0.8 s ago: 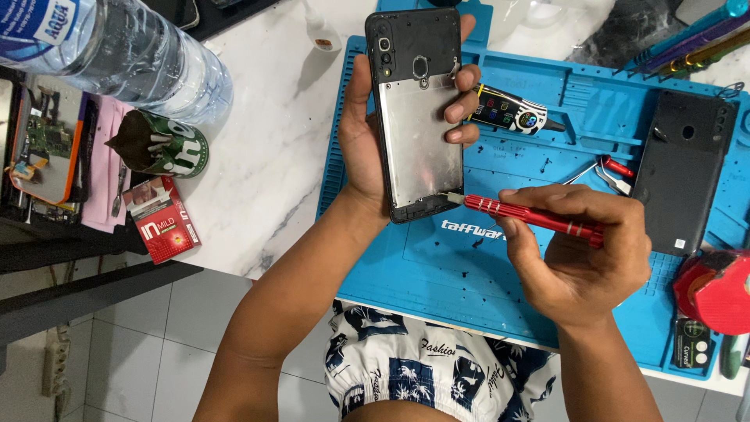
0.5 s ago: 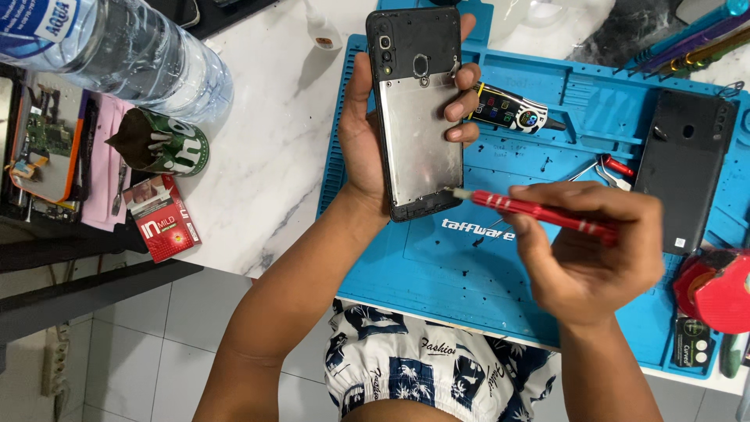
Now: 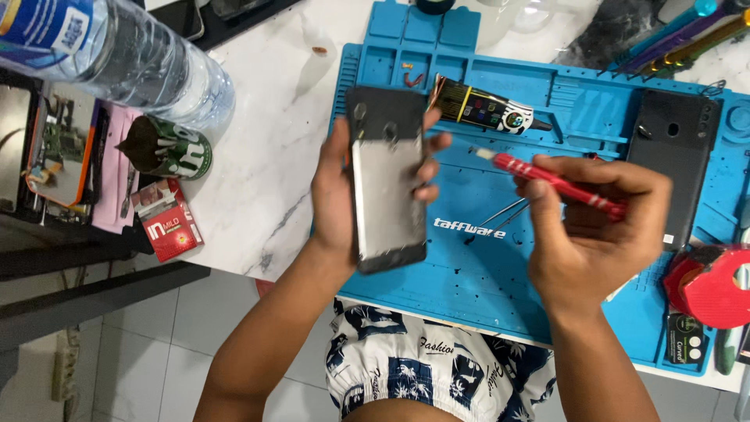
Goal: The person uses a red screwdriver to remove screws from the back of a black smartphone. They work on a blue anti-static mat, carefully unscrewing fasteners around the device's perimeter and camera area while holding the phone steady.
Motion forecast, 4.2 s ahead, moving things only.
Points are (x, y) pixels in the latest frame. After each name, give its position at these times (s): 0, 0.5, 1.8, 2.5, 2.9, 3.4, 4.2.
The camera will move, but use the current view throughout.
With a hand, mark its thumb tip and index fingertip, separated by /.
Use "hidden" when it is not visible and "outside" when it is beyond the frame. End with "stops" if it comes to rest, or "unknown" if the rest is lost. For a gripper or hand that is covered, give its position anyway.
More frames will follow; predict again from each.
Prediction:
black smartphone with exposed metal back plate: (388, 179) (390, 204) stops
red screwdriver: (553, 183) (498, 185) (447, 267) (451, 266) (450, 267) (447, 272) (459, 261)
left hand: (340, 123)/(436, 116) (346, 147)/(442, 141) (351, 154)/(404, 142) (344, 153)/(398, 138) (345, 153)/(399, 139) (349, 151)/(400, 138) (352, 151)/(399, 140)
right hand: (539, 175)/(591, 177) (484, 181)/(507, 170) (432, 280)/(452, 258) (442, 278)/(461, 262) (436, 278)/(456, 260) (437, 287)/(448, 268) (442, 278)/(466, 249)

